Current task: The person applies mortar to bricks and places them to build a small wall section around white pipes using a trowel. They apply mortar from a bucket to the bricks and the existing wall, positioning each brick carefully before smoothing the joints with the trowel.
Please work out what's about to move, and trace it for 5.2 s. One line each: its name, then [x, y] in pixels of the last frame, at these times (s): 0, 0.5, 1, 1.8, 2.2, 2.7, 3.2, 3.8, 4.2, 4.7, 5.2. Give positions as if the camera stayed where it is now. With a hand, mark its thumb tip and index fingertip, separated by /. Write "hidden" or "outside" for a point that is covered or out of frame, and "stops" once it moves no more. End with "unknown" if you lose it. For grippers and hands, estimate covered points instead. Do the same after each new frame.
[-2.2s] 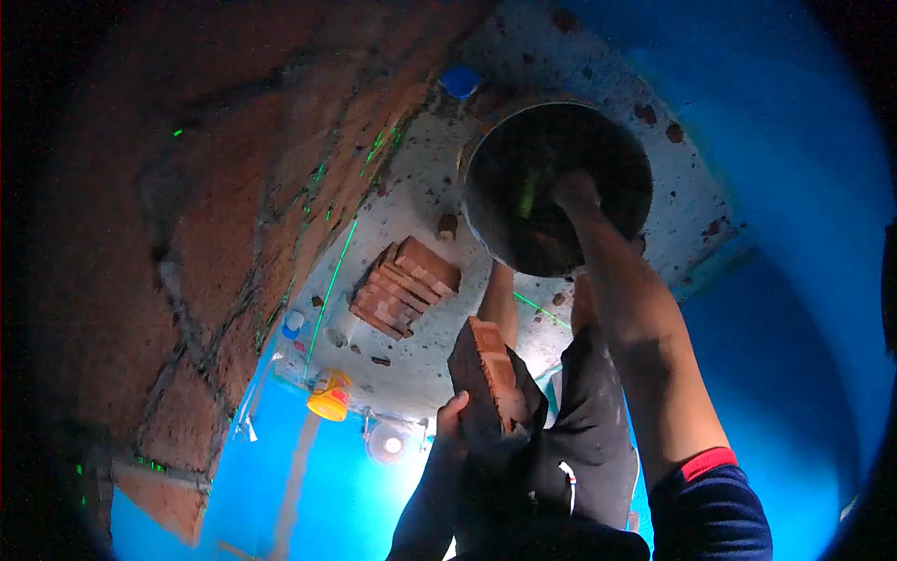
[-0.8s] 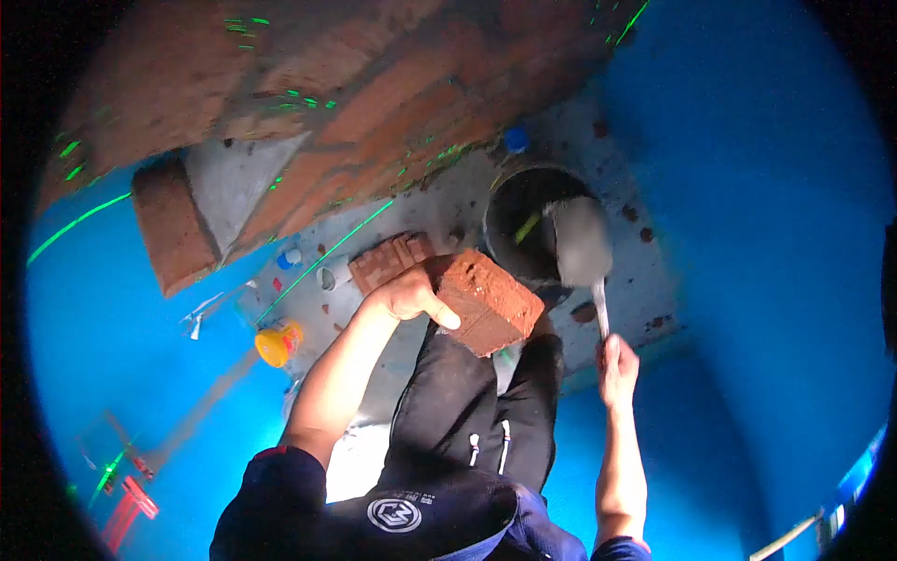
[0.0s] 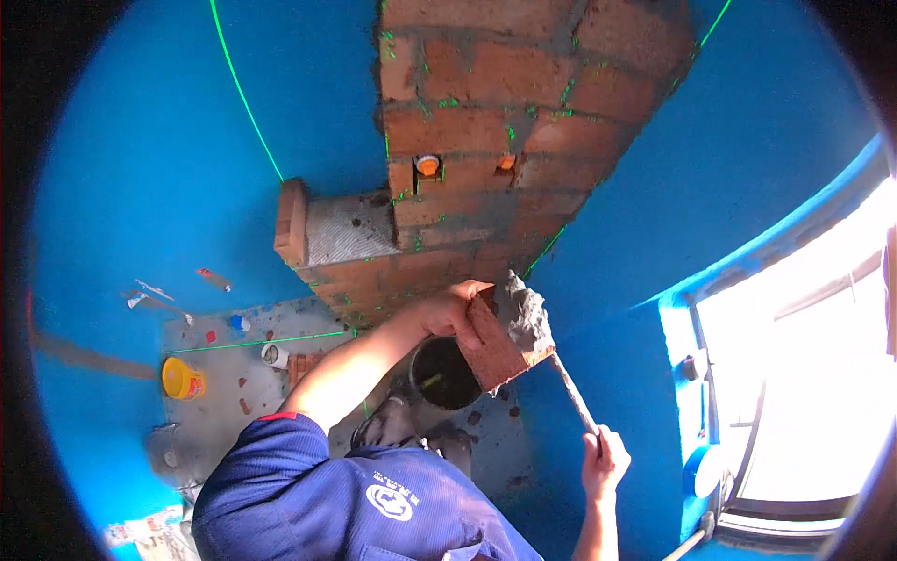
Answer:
red clay brick: [502, 341] [554, 276] [527, 249] [569, 122] outside outside outside outside outside outside outside
long steel brick trowel: [554, 358] [573, 347] [580, 338] [546, 412] [592, 414] [586, 426] [588, 416] [574, 396] [574, 386] [573, 383] [573, 396]
left hand: [470, 352]/[512, 311] [542, 308]/[538, 265] [509, 271]/[509, 233] [569, 120]/[581, 90] outside outside outside outside outside outside outside
right hand: [589, 434]/[597, 431] [541, 413]/[559, 397] [537, 407]/[557, 390] [503, 457]/[522, 449] [553, 455]/[568, 450] [550, 462]/[560, 460] [553, 454]/[564, 453] [541, 436]/[550, 435] [543, 431]/[550, 427] [543, 427]/[550, 425] [547, 433]/[554, 432]

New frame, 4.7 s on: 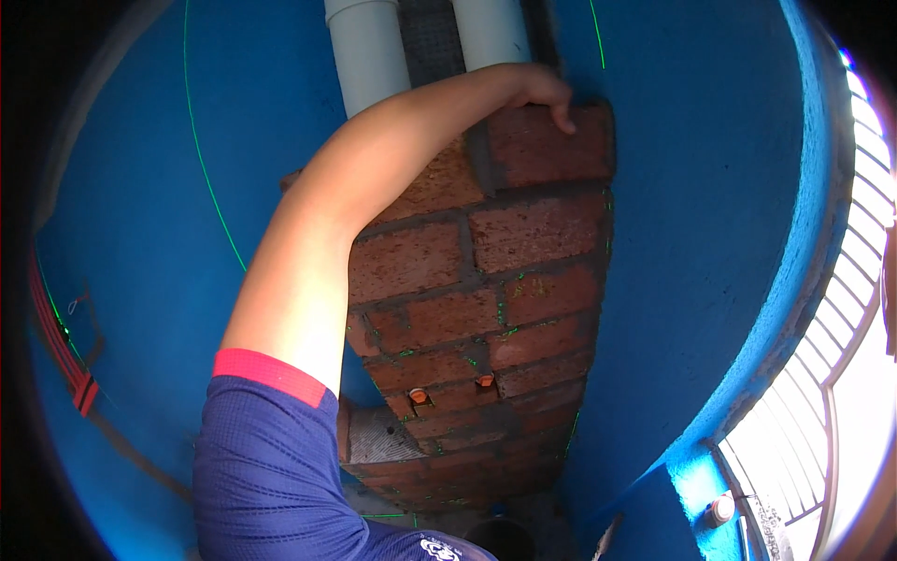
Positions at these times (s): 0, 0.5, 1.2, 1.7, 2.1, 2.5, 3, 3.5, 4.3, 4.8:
long steel brick trowel: [604, 548] outside [594, 559] [589, 553] [719, 358] [593, 32] [582, 50] [560, 59] [634, 172] [626, 281]
left hand: [579, 135]/[565, 123] [573, 138]/[563, 133] [571, 143]/[563, 132] [569, 132]/[551, 118] [546, 120]/[536, 111] [551, 126]/[546, 109] [542, 130]/[540, 113] stops
right hand: outside outside outside outside [676, 523]/[698, 480] [694, 73]/[682, 62] [650, 43]/[672, 72] [612, 44]/[641, 72] [696, 278]/[697, 246] [645, 382]/[658, 354]

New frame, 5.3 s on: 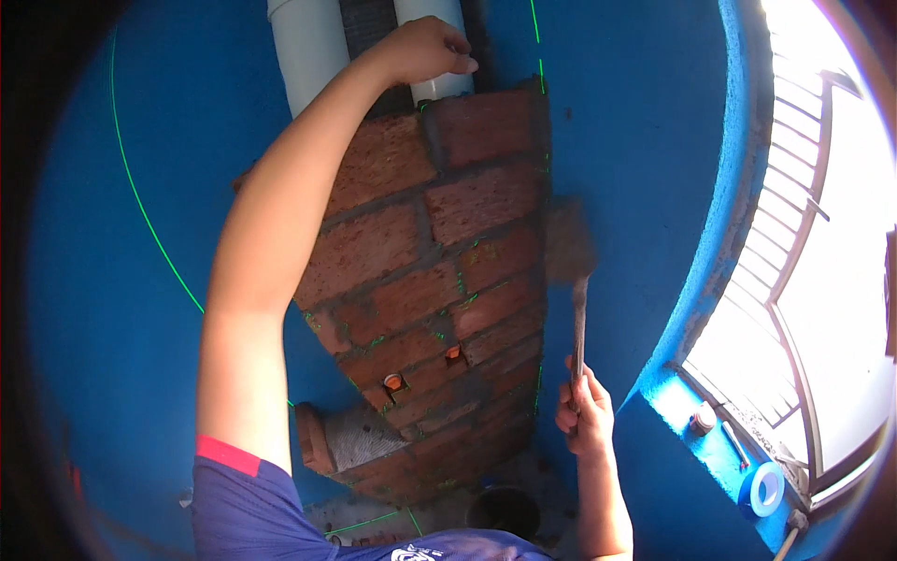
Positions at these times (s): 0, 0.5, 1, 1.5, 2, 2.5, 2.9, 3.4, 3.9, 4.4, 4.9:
long steel brick trowel: [579, 288] [549, 255] [464, 239] [409, 194] [565, 200] [425, 164] [414, 246] [352, 432] [328, 427] [353, 441] [463, 410]
left hand: [474, 65]/[463, 46] [399, 463]/[397, 440] [370, 551]/[374, 557] [368, 526]/[370, 525] [356, 417]/[363, 401] [390, 463]/[393, 444] [395, 487]/[397, 484] [402, 544]/[399, 549] outside outside [219, 285]/[221, 286]
right hand: [579, 380]/[569, 364] [542, 332]/[527, 321] [444, 306]/[431, 313] [399, 290]/[381, 296] [554, 303]/[540, 290] [462, 283]/[451, 271] [460, 365]/[419, 361] [388, 468]/[382, 478] [351, 456]/[359, 466] [386, 470]/[384, 457] [509, 499]/[515, 485]

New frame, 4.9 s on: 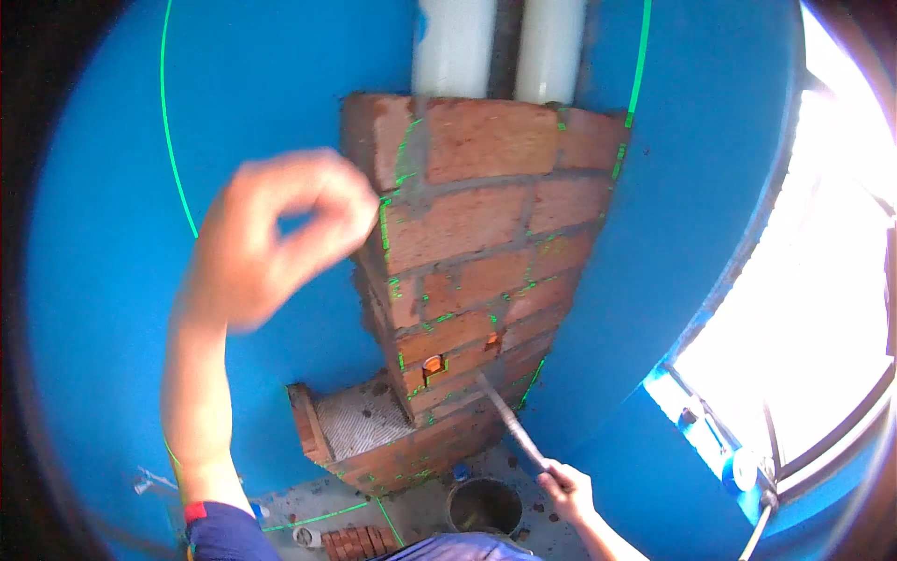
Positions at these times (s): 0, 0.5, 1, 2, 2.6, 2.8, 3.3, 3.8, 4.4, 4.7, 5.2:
red clay brick: [590, 140] [590, 140] [596, 147] [593, 143] [594, 144] [590, 144] [589, 144] [588, 145] [587, 146] [583, 143] [569, 142]
long steel brick trowel: [493, 396] [730, 334] [694, 366] [659, 99] [648, 105] [646, 108] [643, 107] [640, 107] [648, 112] [641, 110] [651, 195]
left hand: [364, 224]/[352, 227] [570, 104]/[549, 92] [565, 121]/[558, 110] [563, 121]/[562, 107] [568, 124]/[568, 108] [571, 123]/[569, 107] [569, 124]/[570, 108] [570, 123]/[569, 106] [569, 122]/[567, 107] [566, 122]/[565, 105] [560, 123]/[555, 108]
right hand: [541, 479]/[544, 465] [734, 425]/[726, 414] [699, 437]/[691, 432] [676, 105]/[680, 122] [665, 118]/[671, 132] [664, 116]/[671, 132] [663, 119]/[668, 131] [662, 120]/[663, 138] [665, 118]/[670, 136] [660, 120]/[664, 138] [652, 269]/[647, 286]

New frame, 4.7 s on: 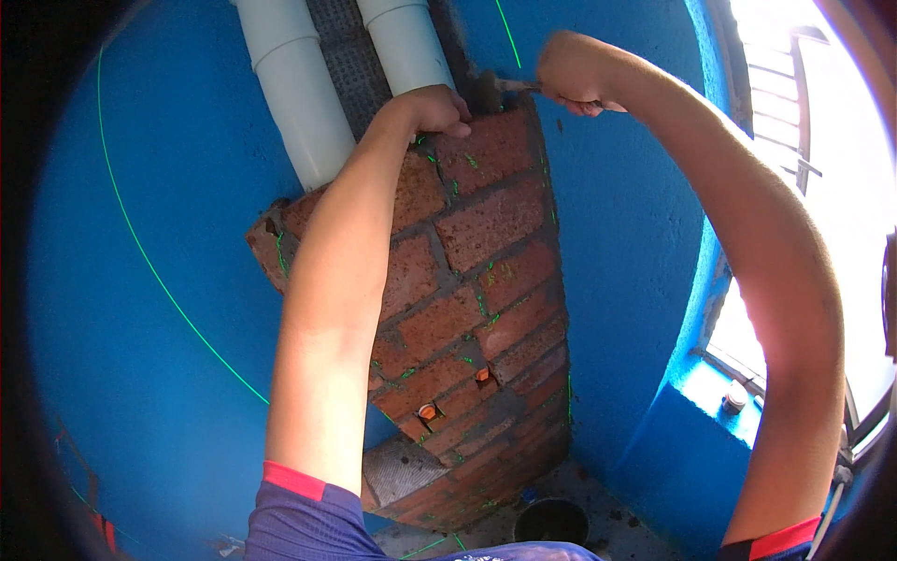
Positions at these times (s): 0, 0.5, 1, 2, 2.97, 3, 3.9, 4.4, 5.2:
long steel brick trowel: [512, 86] [576, 174] [571, 172] [563, 212] [562, 305] [572, 312] [506, 243] [527, 275] [511, 287]
left hand: [467, 136]/[468, 116] [464, 139]/[461, 124] [537, 367]/[539, 352] [486, 127]/[454, 115] [472, 112]/[445, 106] [470, 103]/[443, 98] [475, 552]/[470, 552] [459, 548]/[454, 549] outside
right hand: [543, 83]/[555, 101] [606, 263]/[612, 283] [600, 228]/[598, 248] [584, 263]/[570, 285] [580, 342]/[580, 356] [584, 349]/[584, 364] [541, 305]/[552, 311] [547, 343]/[552, 343] [513, 345]/[512, 345]

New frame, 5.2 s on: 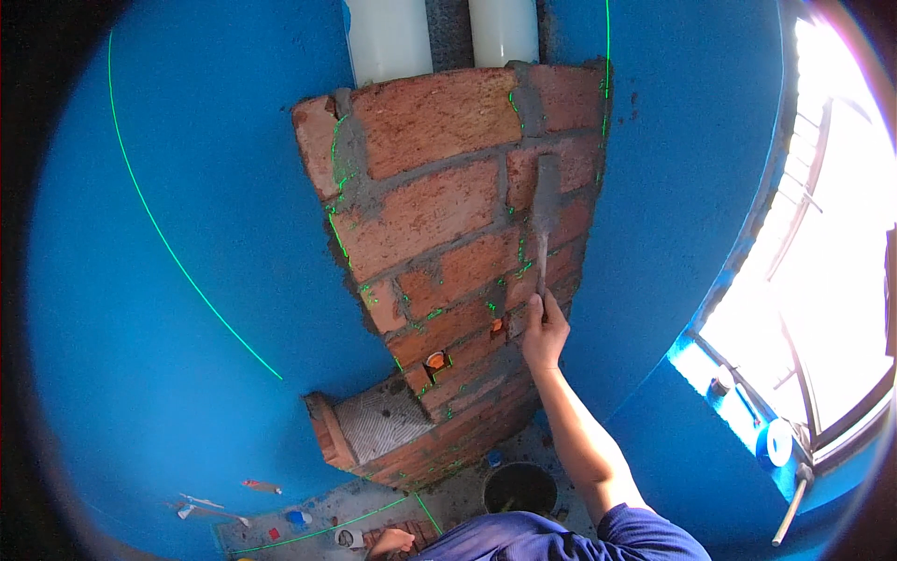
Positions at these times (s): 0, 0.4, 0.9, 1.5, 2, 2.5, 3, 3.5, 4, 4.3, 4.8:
long steel brick trowel: [542, 238] [517, 183] [566, 441] [604, 503] [485, 542] outside outside outside outside outside outside
green-handled mortar trowel: [512, 499] [512, 499] [512, 499] [512, 499] [512, 499] [512, 499] [512, 497] [512, 495] [512, 493] [507, 492] [492, 498]
left hand: [414, 535]/[412, 541] [415, 528]/[414, 532] [428, 556]/[431, 559] outside [468, 555]/[486, 560] outside outside outside outside outside outside
right hand: [538, 297]/[533, 297] [531, 253]/[529, 251] [579, 469]/[580, 472] [609, 509]/[619, 513] outside [547, 516]/[550, 517] [532, 511]/[536, 511] [529, 500]/[526, 506] [536, 507]/[539, 505] [540, 503]/[534, 496] [558, 514]/[555, 509]

